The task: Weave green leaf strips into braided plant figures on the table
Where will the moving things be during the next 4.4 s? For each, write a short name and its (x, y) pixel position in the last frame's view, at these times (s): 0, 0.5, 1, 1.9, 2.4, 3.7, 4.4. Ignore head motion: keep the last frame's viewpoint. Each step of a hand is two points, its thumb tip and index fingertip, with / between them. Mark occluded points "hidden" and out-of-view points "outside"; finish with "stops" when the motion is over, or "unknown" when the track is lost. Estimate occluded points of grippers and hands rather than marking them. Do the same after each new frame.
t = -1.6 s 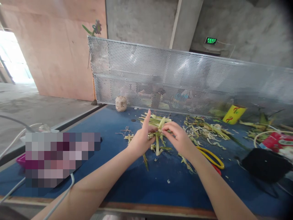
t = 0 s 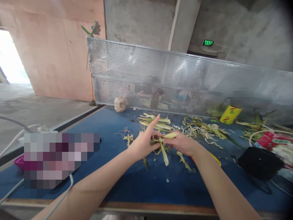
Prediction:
partly woven green leaf figure: (162, 140) (163, 139) (162, 141) (163, 139) (161, 134) (157, 131) (155, 131)
left hand: (159, 144)/(158, 116) (165, 146)/(159, 118) (165, 149)/(156, 118) (166, 146)/(153, 118) (164, 137)/(152, 119) (159, 130)/(145, 112) (158, 129)/(142, 117)
right hand: (161, 141)/(162, 145) (163, 138)/(162, 140) (160, 141)/(160, 145) (160, 141)/(160, 143) (163, 132)/(160, 137) (160, 131)/(160, 137) (155, 134)/(154, 134)

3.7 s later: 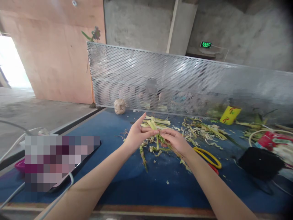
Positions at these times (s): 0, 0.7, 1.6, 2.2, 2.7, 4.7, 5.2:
partly woven green leaf figure: (157, 133) (155, 132) (156, 133) (157, 134) (158, 135) (122, 112) (145, 123)
left hand: (159, 132)/(145, 114) (158, 131)/(142, 119) (157, 130)/(142, 119) (159, 133)/(145, 118) (157, 132)/(146, 122) (120, 110)/(109, 107) (145, 128)/(142, 110)
right hand: (159, 133)/(160, 138) (155, 135)/(153, 136) (155, 135)/(156, 137) (157, 136)/(157, 135) (156, 138)/(157, 134) (136, 119)/(137, 118) (148, 122)/(148, 123)

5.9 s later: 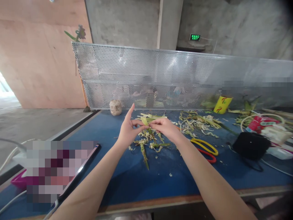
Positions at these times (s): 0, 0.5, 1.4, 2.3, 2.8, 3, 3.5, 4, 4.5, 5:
partly woven green leaf figure: (147, 125) (147, 124) (143, 125) (145, 125) (147, 125) (146, 124) (145, 124) (140, 123) (147, 124) (145, 124)
left hand: (148, 127)/(133, 105) (148, 127)/(134, 107) (144, 126)/(139, 120) (146, 124)/(141, 120) (148, 124)/(138, 117) (148, 124)/(138, 116) (148, 124)/(139, 116) (143, 123)/(135, 119) (150, 128)/(141, 115) (148, 127)/(139, 117)
right hand: (149, 124)/(148, 127) (150, 125)/(148, 127) (144, 128)/(144, 124) (148, 126)/(145, 126) (151, 122)/(150, 123) (150, 122)/(151, 121) (175, 113)/(177, 103) (146, 133)/(139, 131) (153, 125)/(152, 128) (148, 127)/(147, 126)

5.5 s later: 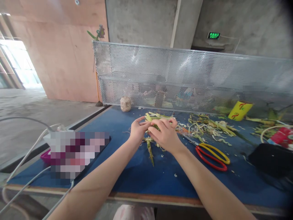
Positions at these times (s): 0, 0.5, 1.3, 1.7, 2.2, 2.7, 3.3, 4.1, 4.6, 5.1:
partly woven green leaf figure: (151, 122) (155, 122) (158, 123) stops
left hand: (154, 123)/(146, 117) (156, 122)/(147, 114) (160, 125)/(151, 114) (157, 121)/(148, 114) (157, 122)/(149, 115) (158, 123)/(151, 117) stops
right hand: (152, 130)/(151, 131) (161, 120)/(161, 122) (161, 123)/(159, 124) (159, 125)/(157, 123) (161, 124)/(158, 126) (161, 124)/(160, 122) (165, 120)/(164, 117) (162, 124)/(161, 125) (161, 124)/(157, 124) (160, 126)/(157, 127)

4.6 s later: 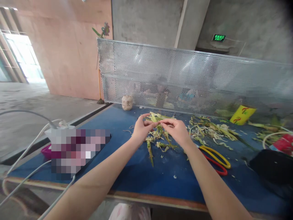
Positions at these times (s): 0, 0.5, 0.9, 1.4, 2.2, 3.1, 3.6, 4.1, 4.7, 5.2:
left hand: (159, 123)/(151, 115) (158, 125)/(151, 117) (159, 124)/(153, 119) (162, 126)/(157, 120) (160, 124)/(153, 112) (159, 123)/(134, 101) (160, 122)/(139, 99) (162, 124)/(140, 99) (160, 123)/(137, 102) (161, 122)/(138, 102)
right hand: (162, 124)/(158, 124) (161, 126)/(158, 127) (162, 125)/(158, 127) (162, 127)/(160, 119) (162, 123)/(163, 117) stops

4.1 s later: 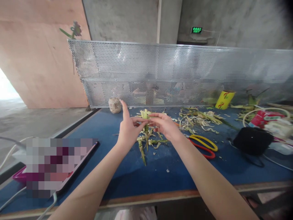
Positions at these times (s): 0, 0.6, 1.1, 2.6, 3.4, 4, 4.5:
left hand: (148, 123)/(121, 101) (146, 122)/(121, 104) (147, 121)/(121, 105) (147, 121)/(125, 110) (146, 120)/(124, 109) (147, 121)/(126, 109) (146, 120)/(126, 110)
right hand: (150, 119)/(149, 116) (150, 118)/(150, 117) (149, 121)/(148, 117) (150, 118)/(151, 113) (150, 120)/(151, 100) (151, 119)/(148, 106) (152, 118)/(147, 108)

